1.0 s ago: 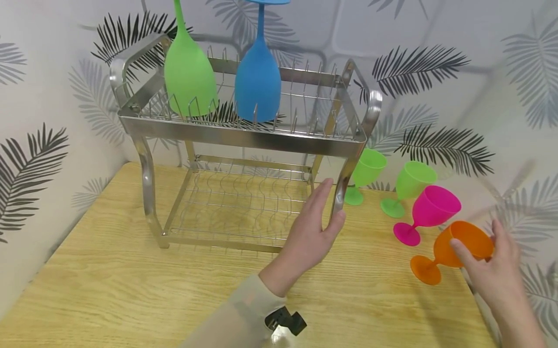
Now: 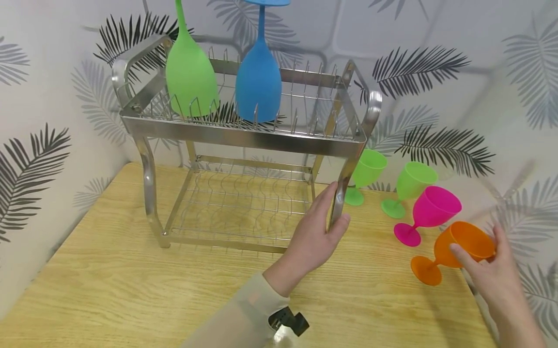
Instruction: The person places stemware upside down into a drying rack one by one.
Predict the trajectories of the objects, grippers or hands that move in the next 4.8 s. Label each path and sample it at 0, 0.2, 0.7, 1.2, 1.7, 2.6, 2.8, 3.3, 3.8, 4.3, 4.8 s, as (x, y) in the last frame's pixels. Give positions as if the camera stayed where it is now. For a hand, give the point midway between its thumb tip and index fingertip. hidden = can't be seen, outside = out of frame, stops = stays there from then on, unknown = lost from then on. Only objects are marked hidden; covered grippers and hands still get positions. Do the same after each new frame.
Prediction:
orange plastic goblet: (450, 251) (450, 251) (450, 251) (450, 250) (451, 251) (447, 245) (445, 242) (439, 236) (433, 234) (426, 232) (421, 230)
left hand: (339, 194) (339, 195) (339, 194) (339, 195) (339, 195) (340, 195) (340, 195) (340, 195) (338, 194) (333, 195) (327, 197)
right hand: (463, 227) (462, 229) (457, 230) (457, 230) (458, 230) (455, 225) (453, 223) (447, 219) (443, 217) (438, 216) (434, 214)

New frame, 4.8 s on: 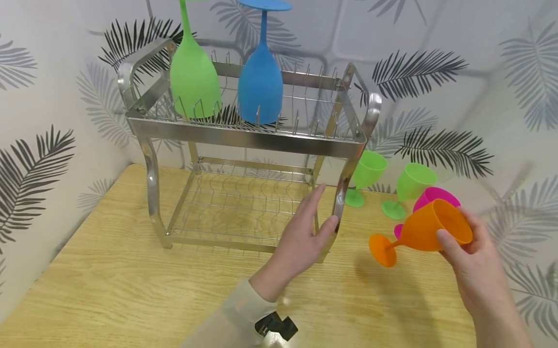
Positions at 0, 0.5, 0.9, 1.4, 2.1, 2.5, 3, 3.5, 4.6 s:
orange plastic goblet: (420, 230) (416, 228) (414, 227) (406, 225) (390, 220) (383, 217) (375, 212) (369, 210) (363, 210)
left hand: (328, 197) (323, 199) (322, 200) (319, 202) (323, 207) (323, 208) (317, 212) (315, 214) (313, 214)
right hand: (434, 215) (432, 213) (433, 213) (428, 207) (417, 201) (407, 197) (403, 197) (398, 194) (390, 194)

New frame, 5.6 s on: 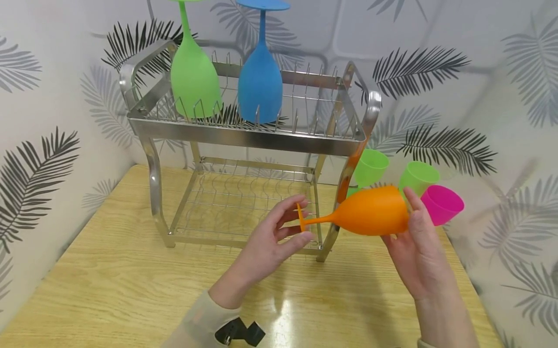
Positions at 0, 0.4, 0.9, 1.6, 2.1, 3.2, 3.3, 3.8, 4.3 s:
orange plastic goblet: (358, 213) (351, 216) (344, 218) (341, 224) (340, 228) stops
left hand: (309, 213) (305, 213) (300, 212) (299, 214) (300, 214) (301, 215) (301, 216) (302, 216) (294, 208)
right hand: (397, 193) (398, 194) (379, 200) (342, 217) (327, 223) stops

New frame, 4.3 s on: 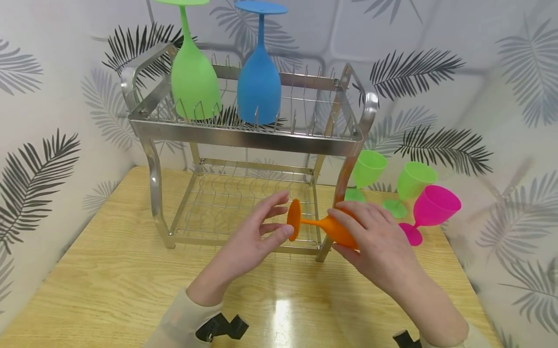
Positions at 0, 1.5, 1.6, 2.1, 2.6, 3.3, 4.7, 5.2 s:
orange plastic goblet: (341, 228) (348, 187) (348, 183) (352, 166) (361, 138) (375, 84) (345, 54) (337, 49)
left hand: (293, 208) (242, 192) (237, 191) (218, 187) (200, 184) (169, 179) (161, 178) (162, 179)
right hand: (329, 226) (338, 194) (339, 191) (343, 171) (351, 135) (366, 79) (339, 51) (332, 48)

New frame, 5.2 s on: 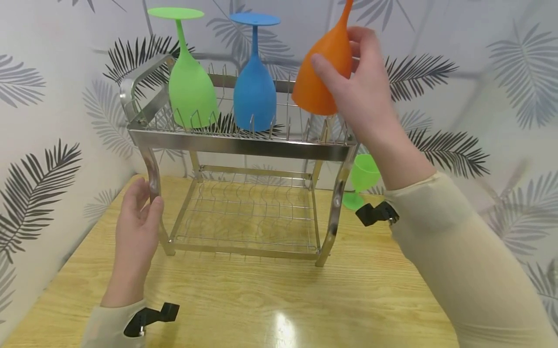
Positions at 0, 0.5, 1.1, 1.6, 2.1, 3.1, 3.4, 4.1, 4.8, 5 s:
orange plastic goblet: (330, 56) (320, 70) (317, 77) (319, 83) stops
right hand: (324, 55) (313, 67) (309, 75) (309, 83) (312, 85) (316, 78) (318, 74) (325, 70) (335, 85) (341, 93)

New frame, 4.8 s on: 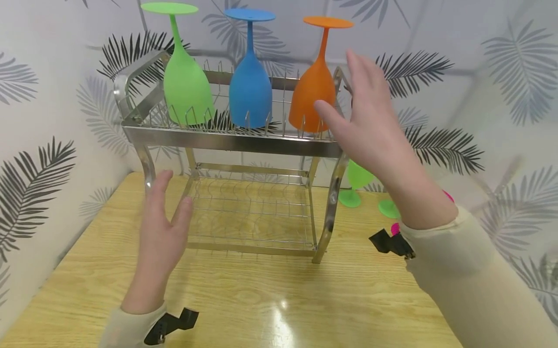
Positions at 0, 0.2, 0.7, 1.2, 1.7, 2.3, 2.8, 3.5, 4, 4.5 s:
left hand: (190, 182) (198, 183) (218, 185) (241, 187) (268, 192) (290, 197) (305, 198) (318, 203) (321, 202) (326, 203)
right hand: (331, 82) (337, 90) (357, 107) (380, 126) (390, 145) (392, 158) (387, 160) (381, 162) (378, 162) (374, 163)

